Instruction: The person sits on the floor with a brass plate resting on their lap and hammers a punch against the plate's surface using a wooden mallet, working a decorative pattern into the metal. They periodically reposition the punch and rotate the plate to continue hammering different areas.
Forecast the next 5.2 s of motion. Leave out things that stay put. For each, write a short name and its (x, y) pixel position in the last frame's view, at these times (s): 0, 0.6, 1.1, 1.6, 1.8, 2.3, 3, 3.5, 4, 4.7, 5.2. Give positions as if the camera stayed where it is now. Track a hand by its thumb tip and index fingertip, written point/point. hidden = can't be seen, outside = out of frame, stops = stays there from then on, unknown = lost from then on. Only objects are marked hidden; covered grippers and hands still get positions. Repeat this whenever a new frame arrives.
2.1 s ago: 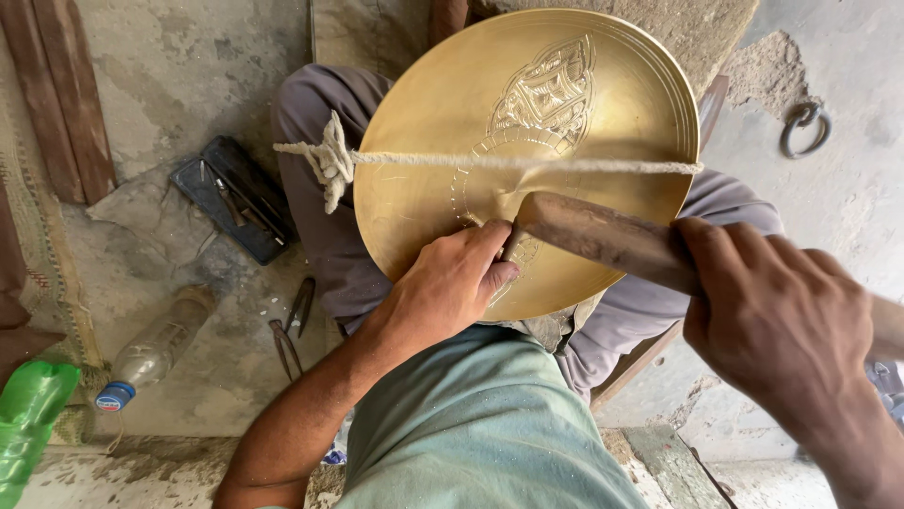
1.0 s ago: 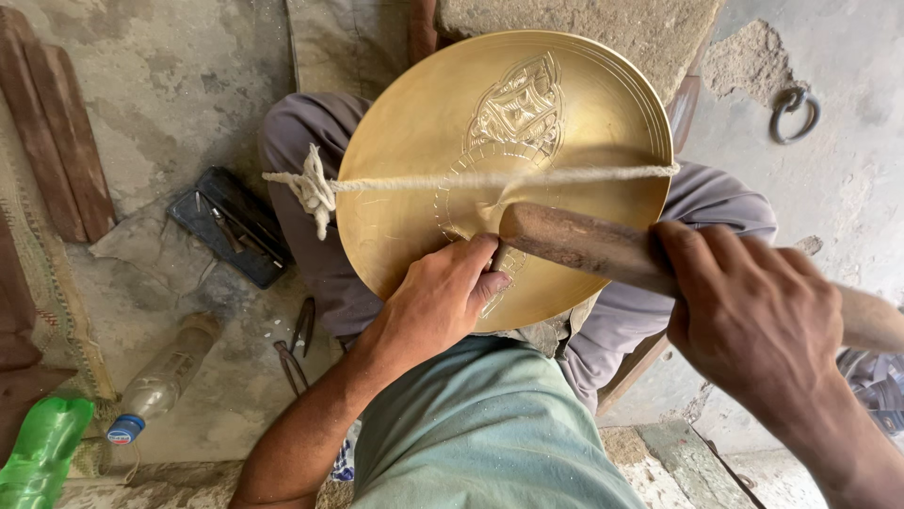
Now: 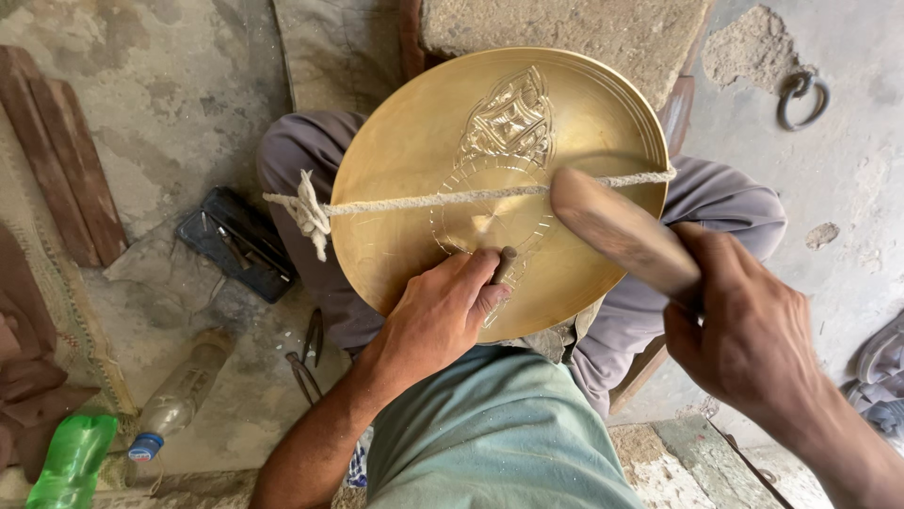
wooden mallet stick: (670, 269) (683, 261) (689, 244) (670, 267) (675, 272) (676, 282) (675, 273) (646, 259) (651, 261) (665, 280) (646, 289)
metal punch: (503, 266) (500, 268) (497, 266) (500, 271) (501, 269) (499, 272) (483, 258) (482, 260) (480, 266) (487, 266) (489, 271)
left hand: (507, 292)/(496, 263) (509, 292)/(501, 260) (503, 293)/(491, 266) (504, 291)/(494, 265) (504, 292)/(498, 263) (506, 295)/(501, 267) (493, 279)/(481, 252) (489, 287)/(474, 261) (490, 288)/(476, 264) (490, 290)/(486, 259) (496, 290)/(494, 258)
right hand: (678, 300)/(682, 235) (704, 284)/(709, 218) (674, 278)/(696, 215) (693, 271)/(683, 236) (697, 284)/(680, 237) (693, 293)/(683, 264) (670, 284)/(692, 234) (665, 259)/(652, 228) (678, 267)/(664, 230) (653, 296)/(673, 233) (659, 303)/(662, 250)

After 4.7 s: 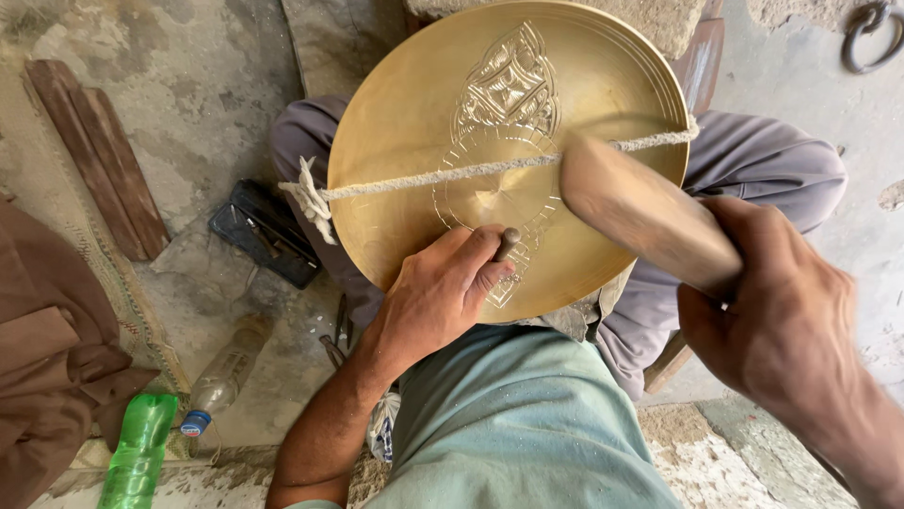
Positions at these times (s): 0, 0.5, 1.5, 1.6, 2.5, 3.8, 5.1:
wooden mallet stick: (699, 252) (678, 262) (703, 236) (676, 235) (675, 260) (689, 237) (739, 226)
metal punch: (506, 245) (507, 249) (502, 243) (503, 244) (509, 246) (510, 240) (515, 215)
left hand: (510, 269)/(504, 237) (515, 269)/(512, 236) (508, 268)/(501, 234) (507, 267)/(504, 234) (509, 269)/(507, 238) (511, 263)/(511, 230) (523, 273)/(503, 210)
right hand: (686, 269)/(708, 200) (693, 277)/(695, 219) (691, 242)/(701, 197) (711, 249)/(700, 217) (696, 280)/(700, 225) (734, 242)/(698, 204) (696, 236)/(735, 205)

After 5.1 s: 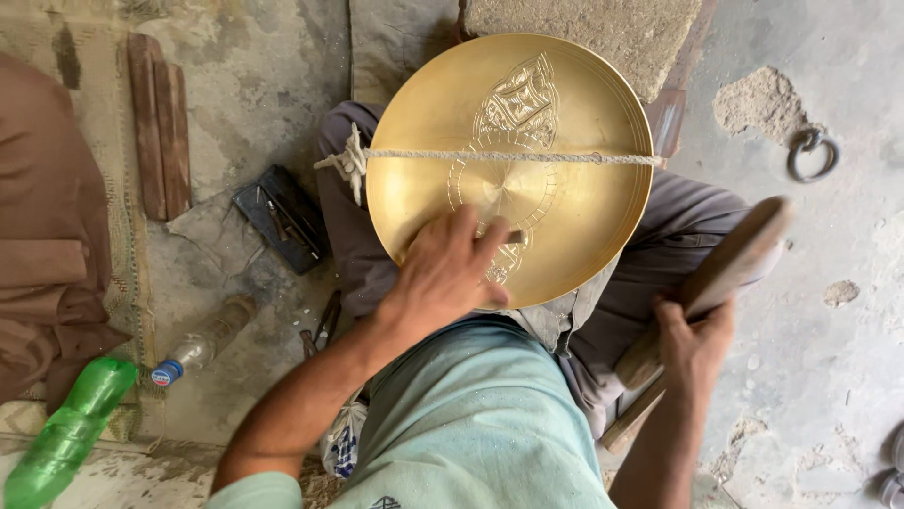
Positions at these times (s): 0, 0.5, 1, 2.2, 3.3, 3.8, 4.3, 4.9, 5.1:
wooden mallet stick: (702, 291) (681, 270) (679, 262) (737, 198) (708, 165) (718, 148) (699, 170) (708, 203) (694, 205)
metal punch: (508, 238) (365, 187) (334, 260) (502, 202) (517, 220) stops
left hand: (508, 293)/(499, 230) (391, 187)/(369, 166) (340, 250)/(336, 253) (516, 227)/(501, 212) (528, 243)/(515, 223) stops
right hand: (665, 295)/(700, 274) (648, 273)/(679, 260) (645, 261)/(677, 253) (720, 236)/(770, 169) (707, 195)/(709, 121) (706, 195)/(717, 122) (720, 195)/(717, 131) (717, 216)/(718, 150) (713, 233)/(710, 171)

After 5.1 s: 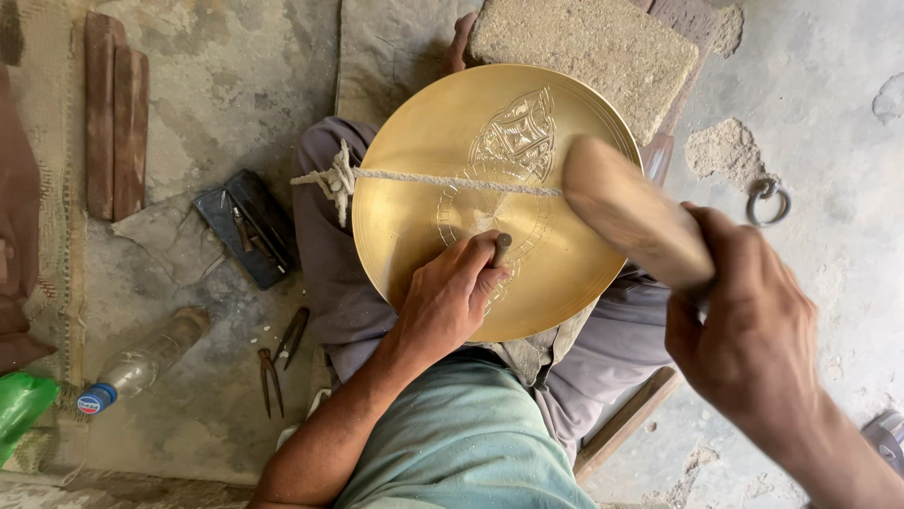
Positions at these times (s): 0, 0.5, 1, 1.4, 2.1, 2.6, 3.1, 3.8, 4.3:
wooden mallet stick: (675, 246) (674, 282) (737, 190) (675, 235) (664, 258) (653, 255) (655, 271) (737, 206) (657, 252)
metal punch: (500, 250) (500, 264) (493, 250) (489, 250) (487, 254) (490, 245) (484, 261) (508, 247) (506, 248)
right hand: (692, 274)/(692, 215) (713, 284)/(684, 240) (669, 271)/(718, 203) (684, 251)/(697, 178) (703, 251)/(664, 215) (689, 264)/(682, 223) (689, 279)/(670, 235) (662, 257)/(683, 224) (686, 273)/(676, 232)

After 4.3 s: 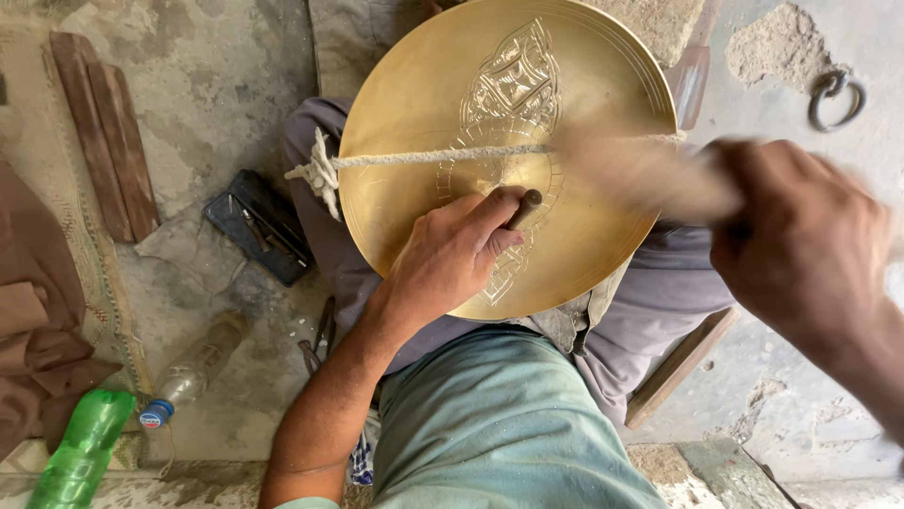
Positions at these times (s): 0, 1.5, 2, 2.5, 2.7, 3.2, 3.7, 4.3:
wooden mallet stick: (699, 187) (774, 167) (779, 175) (734, 208) (780, 177) (706, 217) (689, 240) (745, 267)
metal punch: (524, 209) (523, 213) (525, 216) (528, 217) (528, 219) (529, 223) (532, 227) (334, 279)
left hand: (521, 236)/(525, 197) (514, 238)/(526, 200) (515, 242)/(527, 204) (515, 245)/(527, 207) (512, 244)/(527, 208) (515, 250)/(529, 211) (512, 255)/(532, 215) (378, 286)/(370, 273)
right hand: (736, 206)/(720, 160) (679, 215)/(703, 187) (683, 225)/(710, 181) (685, 241)/(716, 202) (684, 236)/(705, 197) (699, 240)/(713, 202) (693, 259)/(707, 201) (700, 274)/(716, 263)

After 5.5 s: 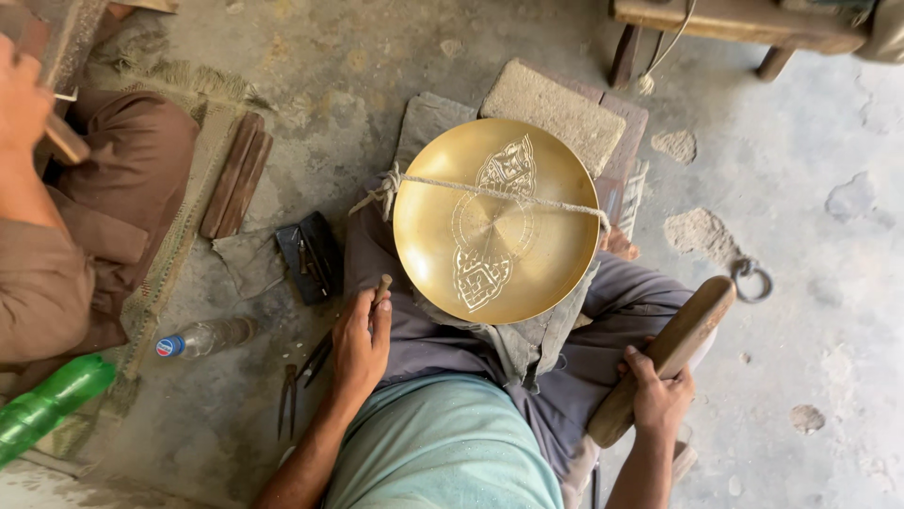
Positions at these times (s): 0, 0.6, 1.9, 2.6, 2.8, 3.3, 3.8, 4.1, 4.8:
wooden mallet stick: (664, 358) (669, 362) (634, 255) (627, 261) (627, 259) (656, 246) (647, 267) (641, 272) (660, 270)
metal punch: (380, 294) (401, 265) (494, 280) (496, 296) (501, 293) (504, 286) (507, 288) stops
left hand: (390, 295)/(385, 287) (426, 272)/(412, 269) (504, 301)/(494, 275) (508, 309)/(494, 292) (510, 309)/(497, 289) (510, 308)/(501, 282) (512, 311)/(507, 278) stops
right hand: (632, 343)/(645, 336) (637, 342)/(650, 331) (655, 274)/(637, 212) (654, 253)/(616, 223) (658, 244)/(621, 219) (649, 256)/(658, 211) (668, 289)/(657, 235) (674, 286)/(645, 238) (668, 289)/(660, 237)

